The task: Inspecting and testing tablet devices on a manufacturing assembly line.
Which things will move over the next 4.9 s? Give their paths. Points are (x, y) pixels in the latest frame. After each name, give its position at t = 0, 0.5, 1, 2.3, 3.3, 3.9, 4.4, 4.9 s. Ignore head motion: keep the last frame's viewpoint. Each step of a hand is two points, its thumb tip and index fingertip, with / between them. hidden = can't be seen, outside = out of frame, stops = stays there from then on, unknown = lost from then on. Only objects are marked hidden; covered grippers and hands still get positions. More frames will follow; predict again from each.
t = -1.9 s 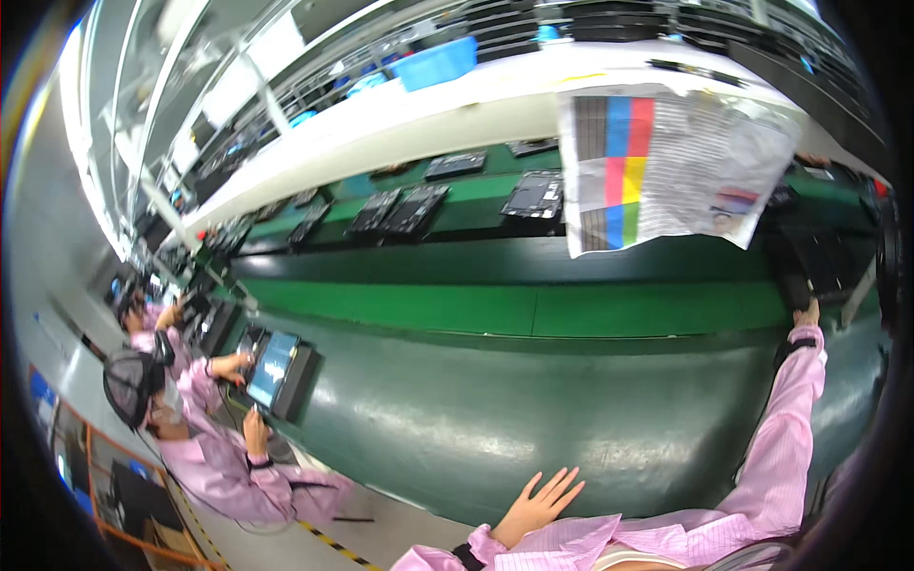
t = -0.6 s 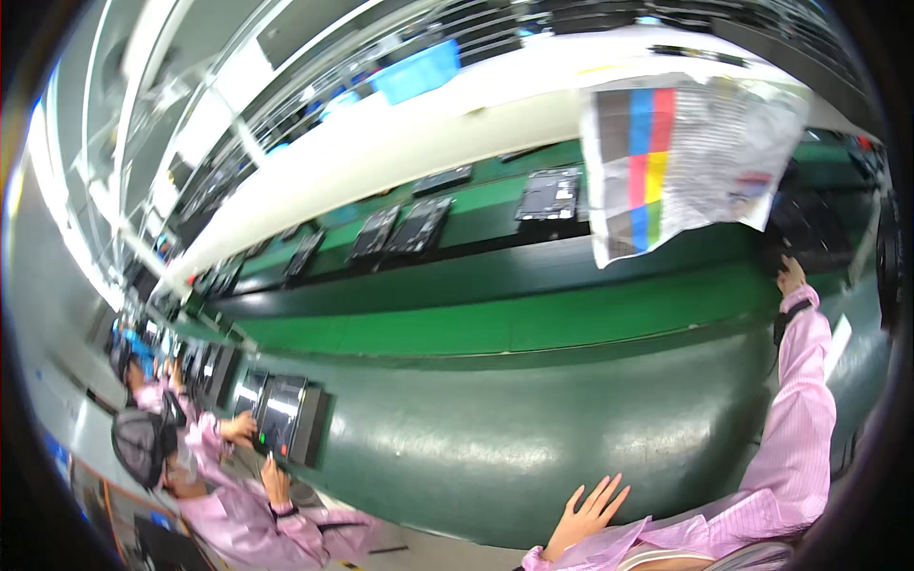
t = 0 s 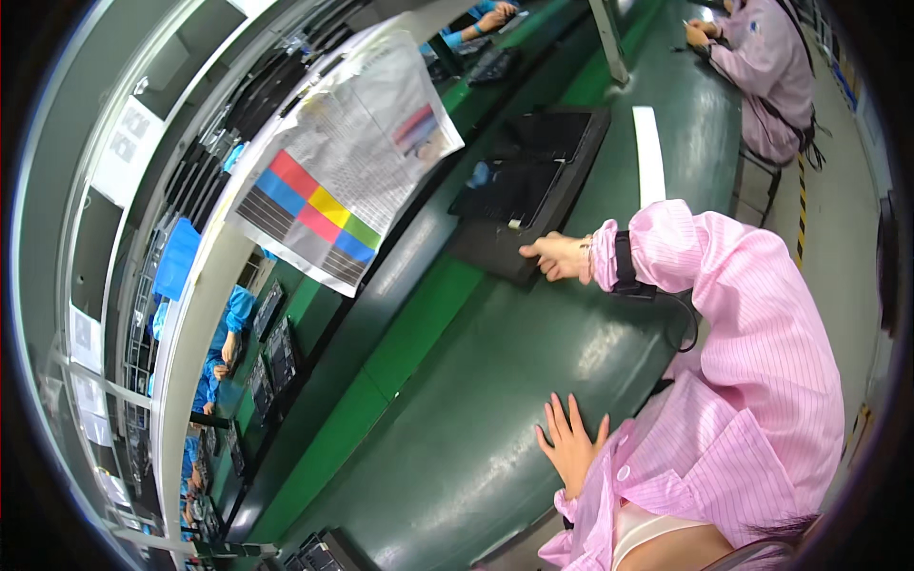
black foam tray: (528, 191) (517, 286) (515, 272) (516, 277) (548, 329) stops
black tablet: (507, 191) (488, 296) (490, 303) (485, 303) (506, 364) stops
black tablet: (546, 136) (523, 220) (518, 218) (521, 221) (557, 275) stops
white foam strip: (650, 157) (650, 157) (650, 157) (650, 157) (662, 156) (489, 297) (550, 217) (559, 210)
left hand: (605, 418)/(569, 398) (499, 435)/(470, 419) (457, 350)/(444, 336) (450, 382)/(459, 377) (472, 438)/(440, 436) (545, 453)/(527, 439) (593, 399)/(580, 381) (584, 381)/(570, 364)
right hand: (522, 250)/(534, 252) (518, 385)/(534, 389) (567, 347)/(566, 367) (549, 163)/(567, 168) (683, 194)/(669, 164) (574, 357)/(543, 334) (615, 278)/(590, 254) (627, 259)/(600, 238)

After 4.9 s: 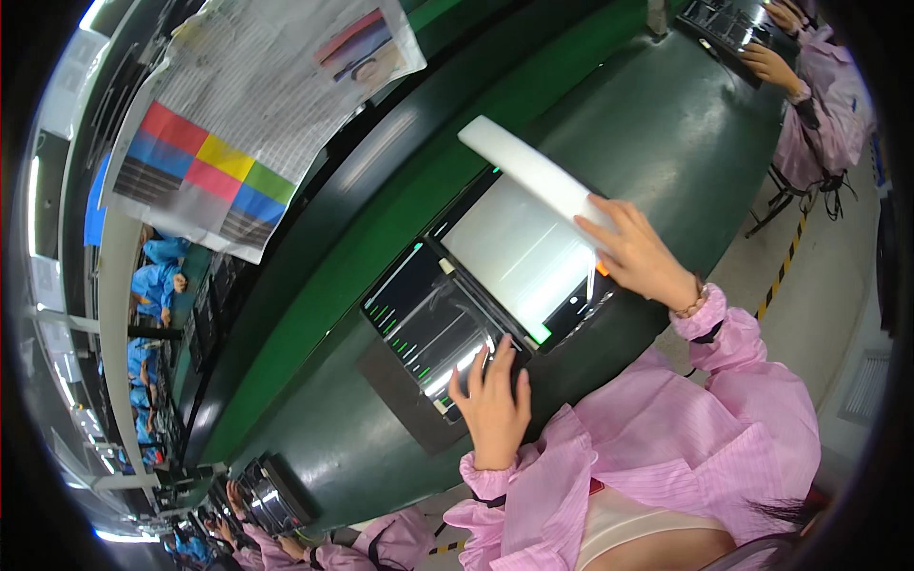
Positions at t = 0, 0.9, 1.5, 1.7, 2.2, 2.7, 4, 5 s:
black tablet: (443, 328) (443, 328) (447, 327) (434, 324) (422, 402) (437, 418) (413, 347) (298, 219)
white foam strip: (540, 174) (613, 148) stops
left hand: (521, 375)/(509, 353) (407, 358)/(376, 335) (360, 314)/(379, 314) (340, 322)/(355, 307) (338, 451)/(326, 414) (372, 475)/(369, 440) (431, 405)/(411, 391) (370, 333)/(297, 320)
right hand: (607, 251)/(583, 218) (546, 243)/(514, 213) (529, 264)/(497, 237) (509, 270)/(487, 242) (432, 348)/(408, 357) (447, 342)/(451, 350) (457, 291)/(460, 318) (319, 84)/(298, 133)

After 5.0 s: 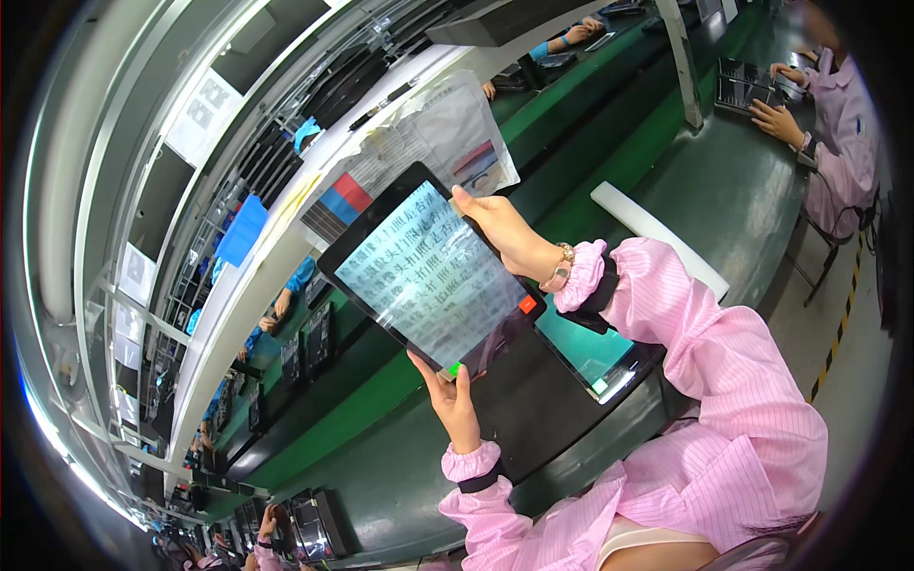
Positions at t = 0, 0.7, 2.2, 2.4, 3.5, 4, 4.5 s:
black tablet: (431, 274) (469, 294) (457, 328) stops
left hand: (466, 369)/(408, 354) (420, 336)/(390, 325) (497, 430)/(431, 415) (495, 430)/(431, 413) (489, 432)/(428, 417) (485, 436)/(428, 421) (484, 437)/(429, 422)
right hand: (456, 188)/(436, 218) (502, 209)/(484, 235) (516, 241)/(495, 285) stops

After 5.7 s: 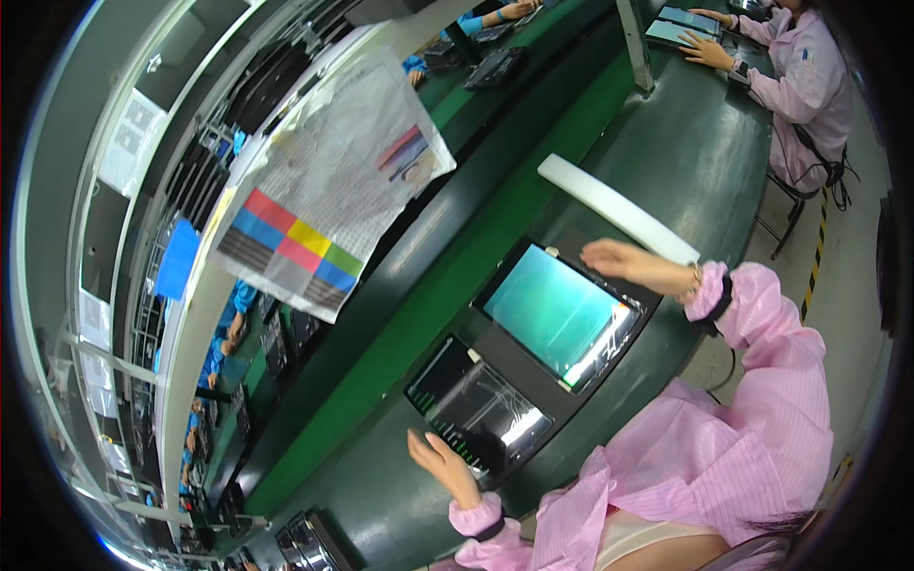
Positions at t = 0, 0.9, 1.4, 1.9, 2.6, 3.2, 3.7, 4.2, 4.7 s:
black tablet: (557, 314) (540, 313) (530, 362) (472, 364) (381, 277) (388, 283) (412, 321) (424, 331) (425, 344)
left hand: (430, 435)/(409, 430) (504, 357)/(518, 351) (487, 420)/(499, 399) (447, 435)/(457, 417) (433, 375)/(408, 348) (430, 382)/(392, 361) (367, 378)/(344, 366) (502, 437)/(425, 421) (494, 448)/(423, 440)
right hand: (595, 266)/(584, 252) (604, 280)/(589, 266) (543, 259)/(512, 228) (515, 276)/(487, 294) (401, 195)/(382, 217) (427, 196)/(407, 218) (462, 241)/(452, 263) (488, 245)/(468, 265) (488, 260)/(465, 283)

